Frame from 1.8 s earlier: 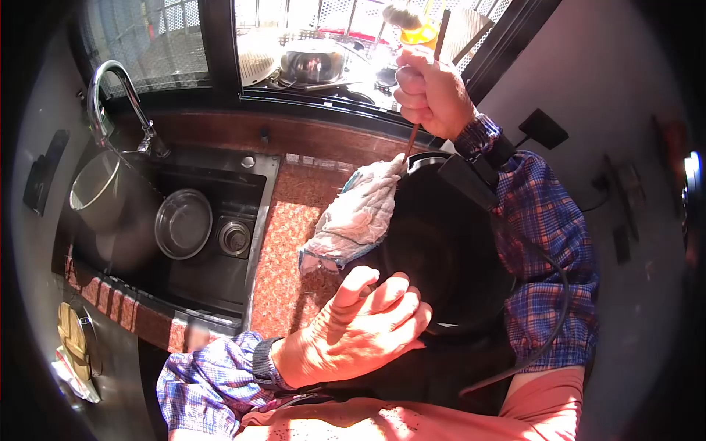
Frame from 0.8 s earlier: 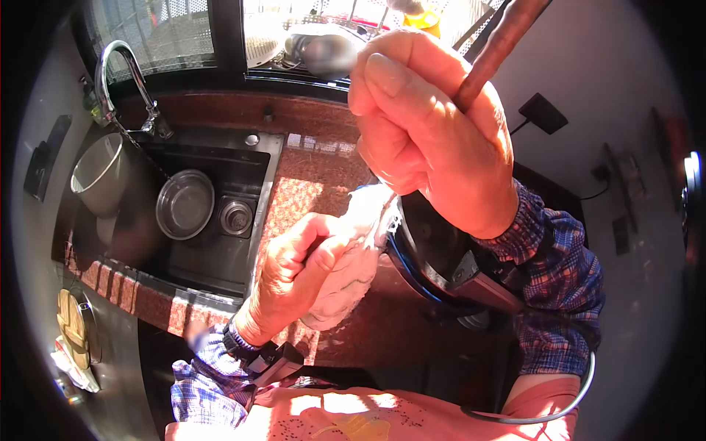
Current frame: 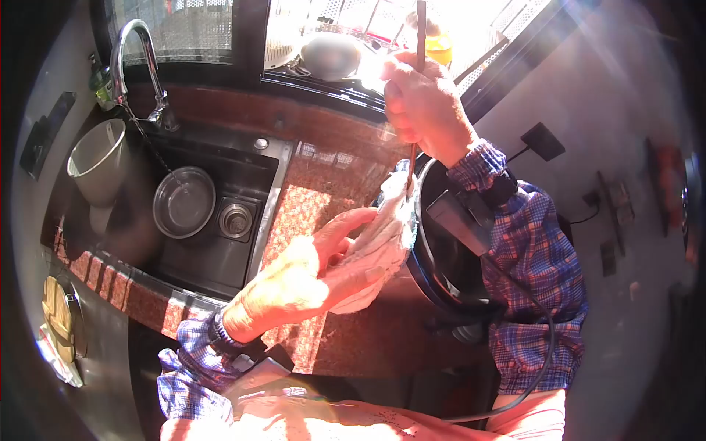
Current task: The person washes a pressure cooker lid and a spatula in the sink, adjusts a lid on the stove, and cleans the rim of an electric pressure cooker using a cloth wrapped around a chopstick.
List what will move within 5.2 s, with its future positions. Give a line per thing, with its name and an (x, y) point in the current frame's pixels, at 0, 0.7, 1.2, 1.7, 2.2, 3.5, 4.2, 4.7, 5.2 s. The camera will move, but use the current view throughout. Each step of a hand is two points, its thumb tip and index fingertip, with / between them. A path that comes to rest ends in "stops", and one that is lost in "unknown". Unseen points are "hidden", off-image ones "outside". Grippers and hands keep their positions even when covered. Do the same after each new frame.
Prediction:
wooden chopstick: (417, 108) (424, 96) (431, 106) (451, 89) (406, 135) (378, 136) (437, 165) (519, 244) (544, 341)
white cloth with blue trim: (377, 245) (368, 198) (375, 204) (386, 194) (372, 192) (353, 192) (361, 184) (425, 213) (459, 264)
left hand: (372, 277)/(370, 219) (433, 308)/(446, 258) (425, 303)/(436, 266) (435, 301)/(438, 275) (434, 305)/(446, 269) (434, 307)/(440, 272) (432, 299)/(438, 275) (432, 166)/(423, 147) (436, 175)/(423, 162)
right hand: (381, 68)/(385, 75) (397, 60)/(401, 66) (408, 77)/(406, 84) (436, 59)/(432, 65) (372, 98)/(376, 100) (333, 119)/(340, 136) (402, 116)/(389, 139) (517, 197)/(492, 210) (558, 350)/(525, 343)

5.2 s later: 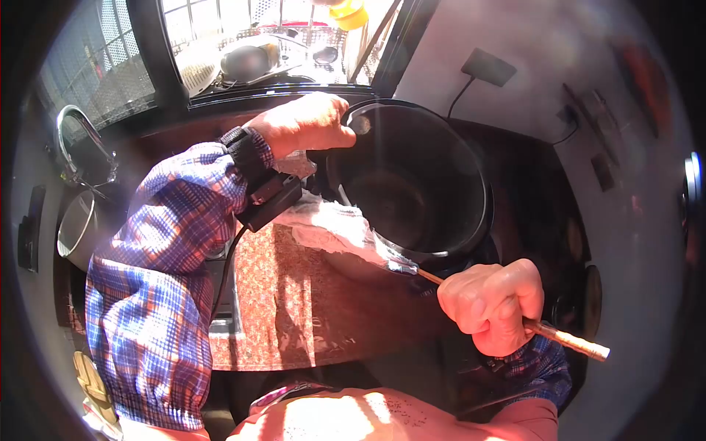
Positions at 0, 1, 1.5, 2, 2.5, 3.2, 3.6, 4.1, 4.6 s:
wooden chopstick: (496, 305) (549, 173) (552, 216) (545, 191) (542, 238) (545, 271) (463, 299) (481, 316) (495, 345)
white cloth with blue trim: (336, 228) (499, 204) (492, 250) (494, 248) (480, 267) (447, 296) (390, 284) (368, 282) (350, 290)
left hand: (348, 136)/(337, 127) (349, 138)/(346, 120) (351, 136)/(352, 121) (352, 136)/(354, 124) (357, 130)/(358, 118) (355, 132)/(352, 112) (356, 130)/(355, 114) (336, 301)/(335, 272) (339, 275)/(354, 243)
right hand: (517, 317)/(472, 310) (565, 142)/(554, 147) (566, 179)/(562, 187) (552, 156)/(547, 164) (557, 202)/(557, 209) (581, 236)/(567, 242) (503, 287)/(477, 289) (525, 319)/(495, 316) (560, 341)/(542, 349)

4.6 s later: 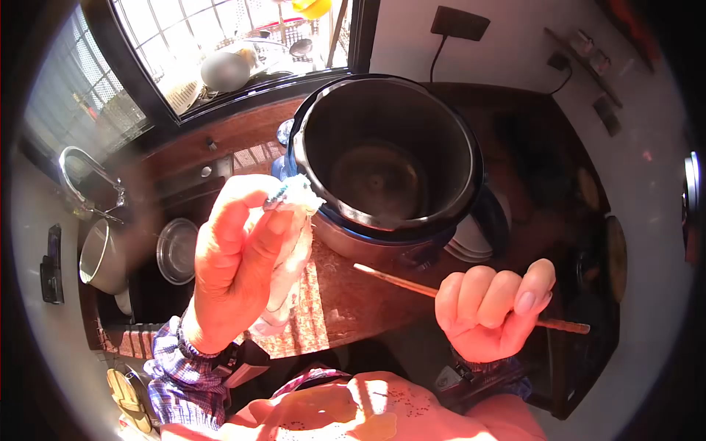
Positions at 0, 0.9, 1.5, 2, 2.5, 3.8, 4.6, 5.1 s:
wooden chopstick: (469, 300) (532, 276) (467, 245) (290, 258) (323, 246) (196, 116) (256, 68) (317, 17)
white cloth with blue trim: (289, 243) (408, 257) (351, 247) (242, 230) (270, 227) (204, 200) (252, 173) (313, 142)
left hand: (280, 230)/(283, 197) (346, 303)/(358, 284) (297, 124)/(291, 100) (287, 139)/(273, 110) (305, 196)/(284, 157) (292, 189)/(295, 178) (303, 196)/(301, 182) (282, 183)/(287, 163)
right hand: (555, 292)/(528, 302) (574, 271)/(555, 266) (513, 213)/(488, 218) (276, 259)/(286, 249) (302, 254)/(303, 244) (174, 117)/(193, 137) (236, 42)/(240, 63) (293, 2)/(299, 14)

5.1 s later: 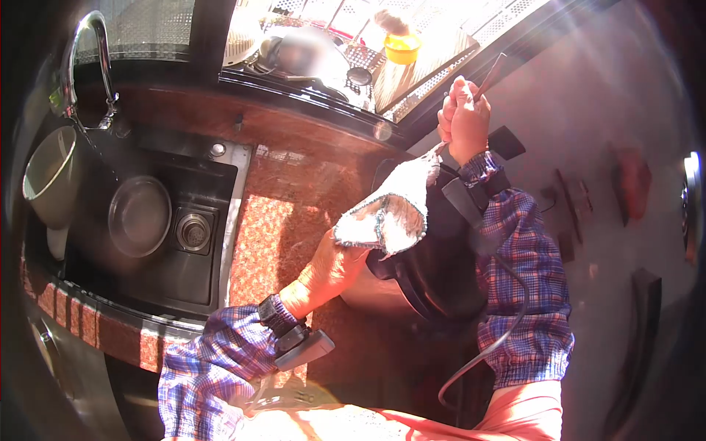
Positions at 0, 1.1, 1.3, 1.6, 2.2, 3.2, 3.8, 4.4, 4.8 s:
wooden chopstick: (466, 112) (538, 229) (541, 250) (531, 256) (530, 265) (525, 302) (519, 312) (513, 339) (483, 333)
white cloth with blue trim: (392, 209) (481, 202) (494, 227) (497, 245) (503, 262) (495, 308) (488, 306) (485, 313) (458, 307)
left hand: (371, 246)/(380, 227) (391, 229)/(390, 227) (387, 226)/(391, 224) (381, 223)/(382, 212) (465, 327)/(449, 313) (454, 325)/(442, 313) (429, 250)/(418, 246) (418, 248)/(420, 245) (439, 255)/(437, 221)
right hand: (456, 81)/(454, 96) (544, 207)/(538, 219) (548, 227)/(542, 239) (537, 232)/(534, 242) (537, 238)/(534, 250) (541, 275)/(535, 288) (567, 286)/(556, 303) (571, 345)/(543, 362) (539, 347)/(510, 357)

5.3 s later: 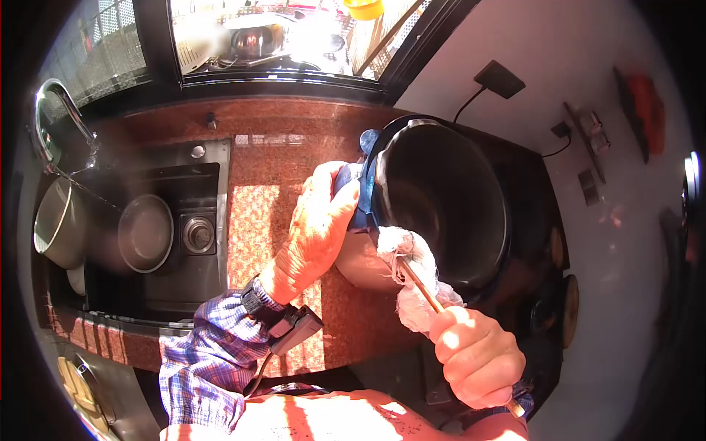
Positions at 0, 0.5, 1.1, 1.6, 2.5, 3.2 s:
wooden chopstick: (450, 325) (364, 170) (513, 91) (549, 163) (579, 254) (568, 219)
white cloth with blue trim: (416, 278) (330, 253) (405, 104) (473, 136) (557, 239) (527, 228)
left hand: (352, 191)/(343, 166) (346, 194)/(344, 172) (349, 187)/(354, 171) (365, 179)/(343, 147) (481, 295)/(462, 285) (477, 299)/(458, 287)
right hand: (498, 396)/(461, 385) (304, 155)/(316, 149) (524, 45)/(519, 64) (573, 136)/(566, 148) (600, 216)/(592, 238) (591, 179)/(588, 197)

